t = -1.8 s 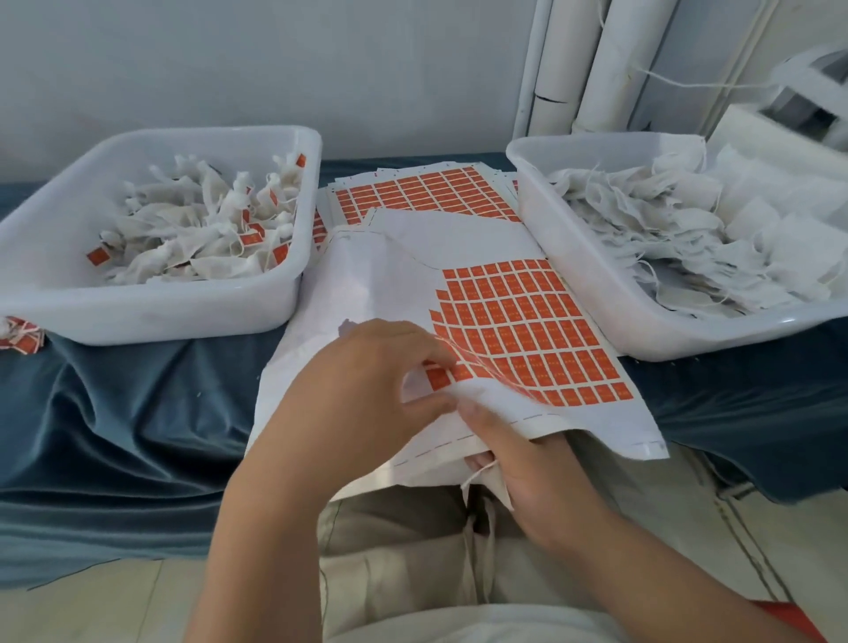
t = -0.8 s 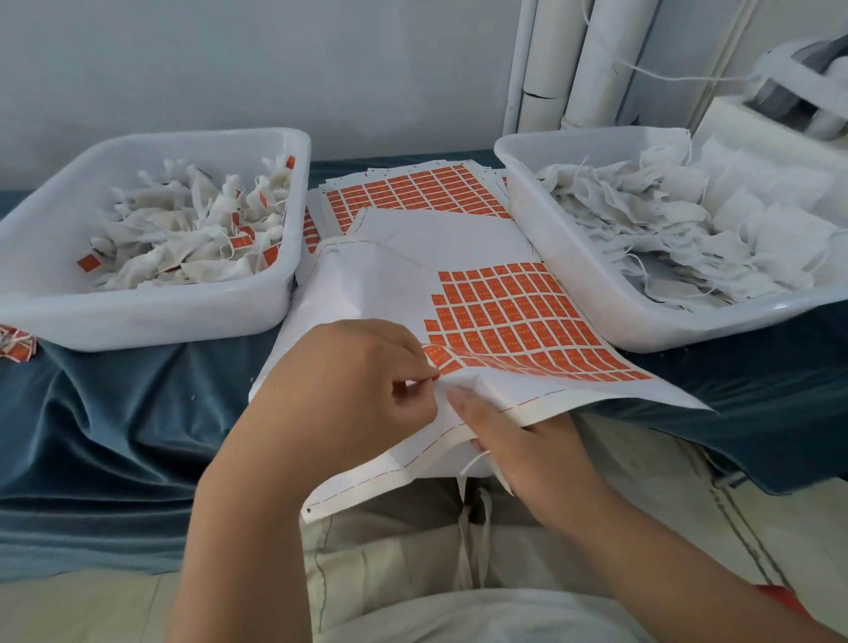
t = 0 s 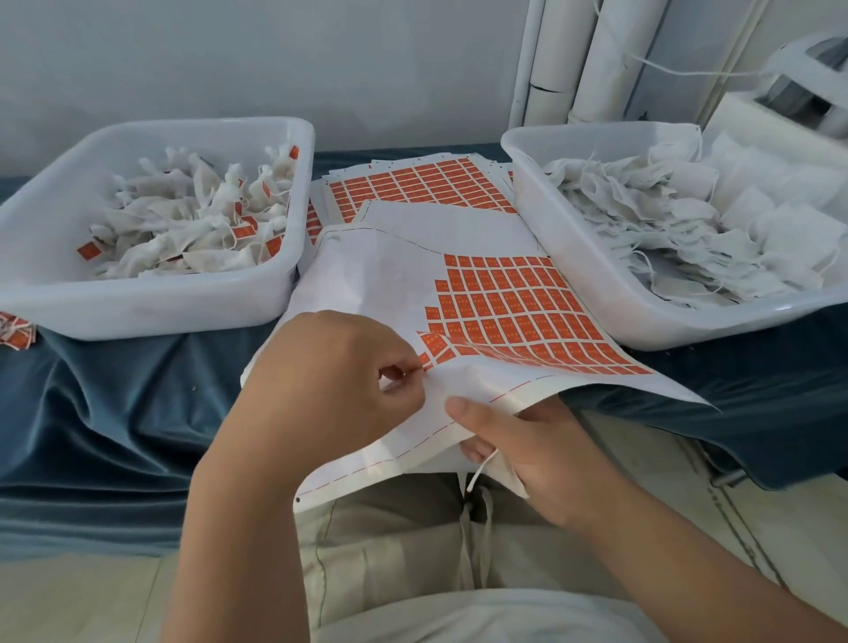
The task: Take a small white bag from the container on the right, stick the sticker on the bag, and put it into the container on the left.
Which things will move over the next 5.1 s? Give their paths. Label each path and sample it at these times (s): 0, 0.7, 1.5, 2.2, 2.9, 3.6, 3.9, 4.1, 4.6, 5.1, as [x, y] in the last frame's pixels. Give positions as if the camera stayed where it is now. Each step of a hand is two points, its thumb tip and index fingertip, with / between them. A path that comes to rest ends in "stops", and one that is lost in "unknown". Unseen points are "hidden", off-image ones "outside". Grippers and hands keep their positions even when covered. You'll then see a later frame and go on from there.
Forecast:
sheet of orange stickers: [444, 338] [444, 346] [446, 353] [438, 361] [423, 360] [433, 370] stops
small white drawstring bag: [502, 471] [500, 468] [501, 475] [498, 487] [484, 549] [511, 394] [495, 410] [487, 433] [431, 486] [477, 443]
small orange sticker: [424, 361] [428, 369] [426, 381] [424, 387] [389, 307] [468, 304] [469, 305] [435, 287] [473, 320] [491, 318]
left hand: [424, 364]/[416, 381] [430, 377]/[424, 399] [419, 388]/[432, 397] [420, 399]/[423, 392] [367, 290]/[381, 301] [442, 304]/[449, 309] [440, 301]/[438, 306] [396, 285]/[417, 297] [444, 305]/[456, 327] [462, 320]/[488, 338]
right hand: [449, 401]/[441, 380] [450, 394]/[445, 379] [455, 413]/[459, 355] [440, 414]/[454, 357] [386, 483]/[396, 516] [513, 318]/[466, 297] [498, 346]/[456, 309] [481, 352]/[434, 335] [433, 416]/[425, 424] [479, 369]/[480, 372]

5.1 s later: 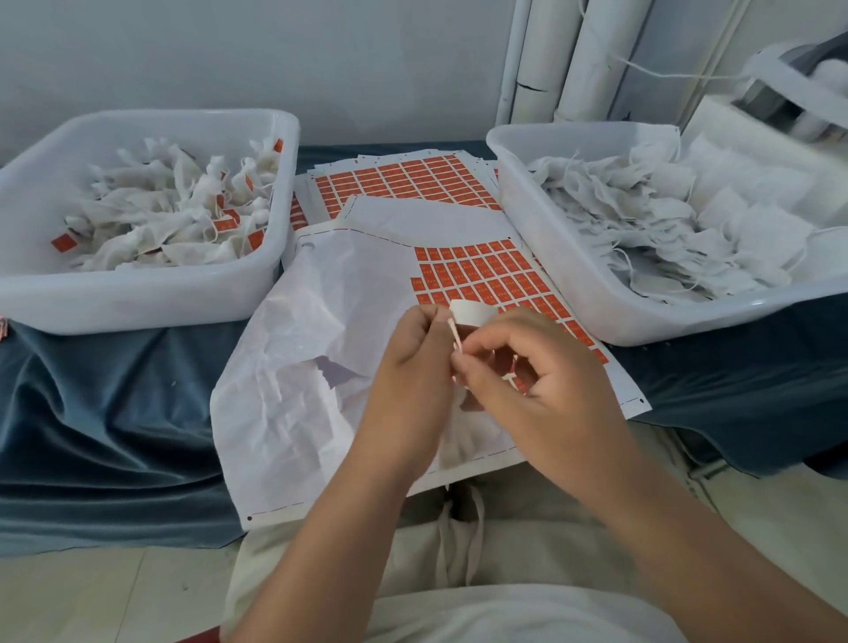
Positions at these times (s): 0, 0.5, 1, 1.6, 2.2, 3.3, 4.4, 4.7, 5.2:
small white drawstring bag: [457, 435] [459, 415] [452, 411] [443, 407] [448, 441] hidden hidden [121, 204] [121, 204]
small orange sticker: [472, 313] [482, 330] [488, 337] [482, 334] [492, 355] [461, 324] hidden hidden hidden
left hand: [444, 315]/[469, 332] [453, 319]/[466, 339] [457, 313]/[470, 333] [428, 301]/[446, 291] [483, 337]/[497, 363] [444, 305]/[451, 318] [212, 77]/[237, 106] [414, 227]/[428, 263] [432, 292]/[442, 316]
right hand: [459, 362]/[460, 365] [501, 316]/[498, 317] [505, 313]/[501, 316] [507, 308]/[503, 313] [499, 313]/[490, 317] [485, 324]/[462, 340] [624, 244]/[630, 256] [630, 255]/[649, 257] [624, 234]/[638, 252]

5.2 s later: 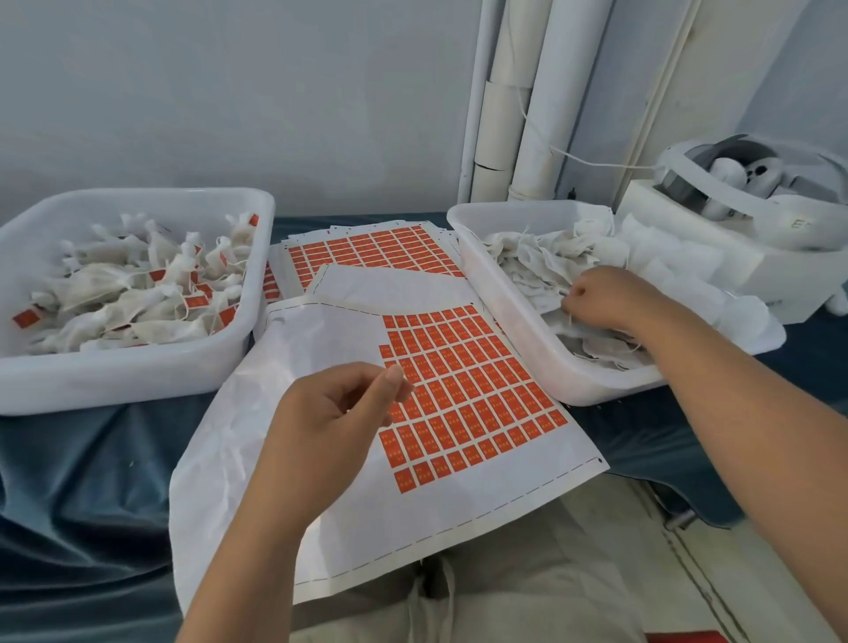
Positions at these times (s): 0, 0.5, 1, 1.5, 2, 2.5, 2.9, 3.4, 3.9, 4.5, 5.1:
small white drawstring bag: hidden [534, 334] [445, 459] [447, 468] [449, 478] [453, 469] [466, 450] [437, 420] [430, 440] [421, 466] [419, 477]
left hand: [395, 371]/[406, 390] [473, 389]/[424, 323] [469, 406]/[464, 400] [446, 388]/[458, 418] [472, 417]/[481, 439] [461, 418]/[486, 455] [473, 428]/[495, 423] [447, 394]/[447, 432] [478, 452]/[466, 498] [432, 399]/[466, 425] [439, 410]/[456, 465]
right hand: [573, 301]/[586, 318] [544, 275]/[543, 298] [486, 389]/[485, 414] [518, 384]/[535, 391] [513, 358]/[526, 376] [514, 352]/[516, 366] [476, 384]/[467, 395] [462, 423]/[459, 431] [471, 430]/[468, 435] [462, 418]/[451, 443] [464, 429]/[457, 451]

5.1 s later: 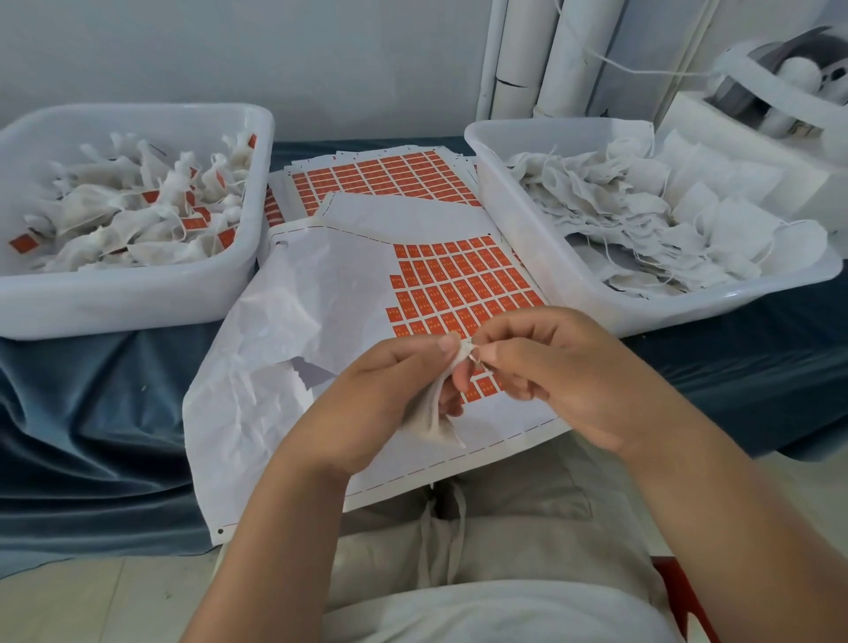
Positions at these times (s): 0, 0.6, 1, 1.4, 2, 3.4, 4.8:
sheet of orange stickers: [391, 357] [391, 357] [391, 357] [391, 357] [391, 357] [391, 357] [392, 336]
small white drawstring bag: [432, 402] [426, 414] [429, 398] [446, 387] [454, 376] [465, 385] [466, 455]
left hand: [454, 333]/[470, 391] [462, 335]/[457, 387] [451, 321]/[458, 373] [455, 313]/[483, 357] [479, 327]/[492, 325] [458, 327]/[476, 354] [420, 363]/[428, 353]
right hand: [481, 354]/[473, 375] [472, 359]/[475, 365] [480, 347]/[463, 360] [494, 367]/[492, 376] [496, 344]/[494, 362] [535, 312]/[543, 330] [444, 375]/[442, 375]

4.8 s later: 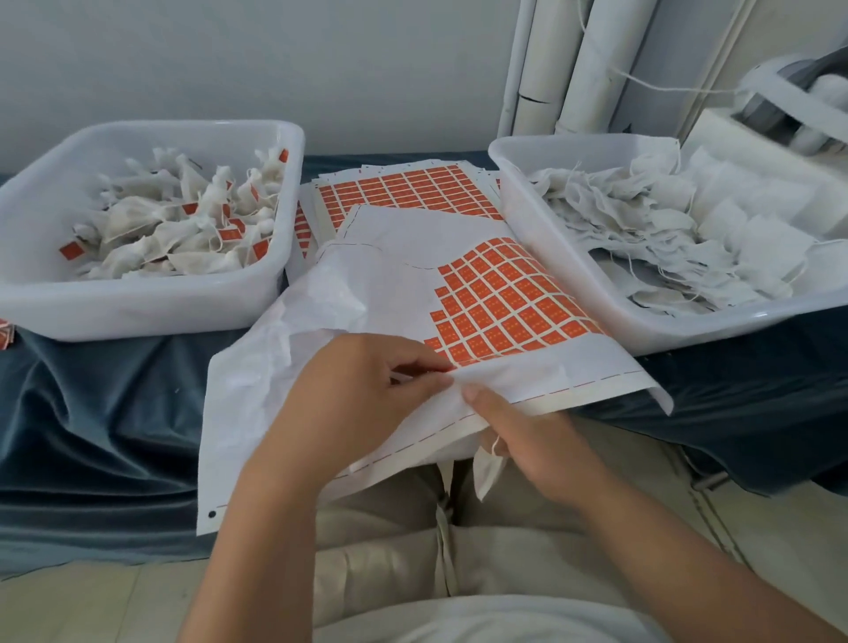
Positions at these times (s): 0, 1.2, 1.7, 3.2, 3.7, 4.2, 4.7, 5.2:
sheet of orange stickers: [417, 347] [404, 363] stops
small white drawstring bag: [488, 468] [489, 424] [492, 392] [487, 439] [475, 443] [474, 435] [460, 420] [441, 417]
small orange sticker: [443, 359] [461, 326] [480, 319] [508, 349] [515, 356] [515, 361] [487, 341] [478, 340]
left hand: [445, 374]/[452, 365] [433, 317]/[451, 333] [468, 328]/[491, 336] [476, 320]/[500, 325] [497, 336]/[517, 340] [499, 334]/[511, 352] [474, 329]/[486, 333] [473, 332]/[471, 338]
right hand: [467, 387]/[465, 387] [476, 356]/[465, 297] [487, 343]/[483, 277] [523, 304]/[509, 292] [527, 302]/[513, 289] [524, 304]/[503, 287] [495, 338]/[487, 343] [494, 335]/[473, 344]

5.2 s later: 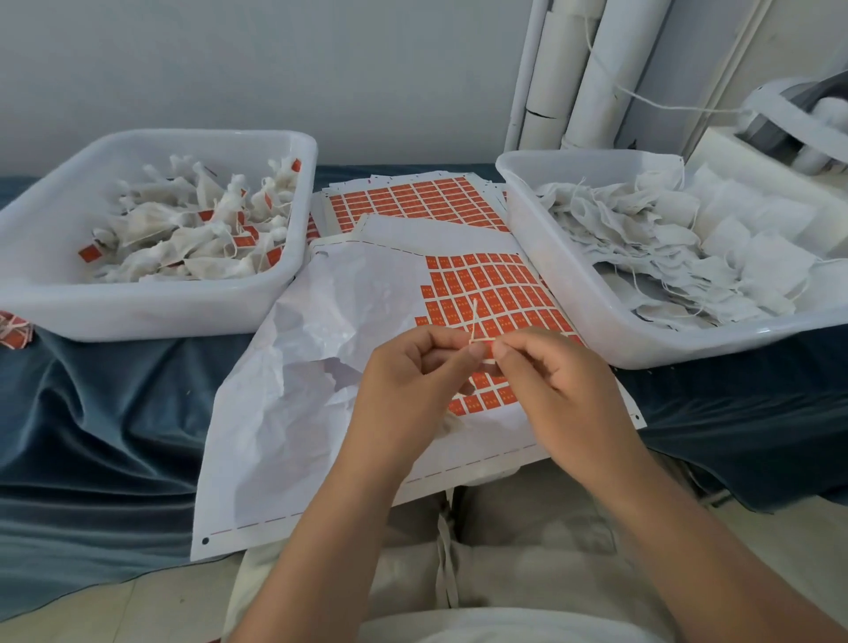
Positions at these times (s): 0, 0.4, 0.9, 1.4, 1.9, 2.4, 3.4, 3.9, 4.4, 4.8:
small white drawstring bag: [448, 424] [372, 355] [281, 272] [192, 191] stops
small white drawstring bag: hidden hidden hidden hidden [655, 214] [517, 375] [487, 401] [467, 369] [503, 406] [494, 388]
small orange sticker: [485, 350] [407, 301] [312, 241] [218, 182] stops
left hand: [480, 342]/[478, 347] [248, 128]/[242, 137] [208, 201]/[207, 221] [426, 214]/[444, 237] [484, 322]/[493, 345] [522, 335]/[526, 334] [514, 340]/[523, 347] [502, 334]/[514, 372] [515, 352]/[529, 389] [521, 360]/[525, 393]
right hand: [501, 346]/[480, 354] [496, 350]/[471, 376] [477, 378]/[464, 402] [637, 311]/[621, 286] [671, 184]/[676, 222] [518, 329]/[509, 359] [539, 341]/[532, 379] [567, 307]/[593, 346] [587, 282]/[587, 305] [601, 273]/[595, 301]

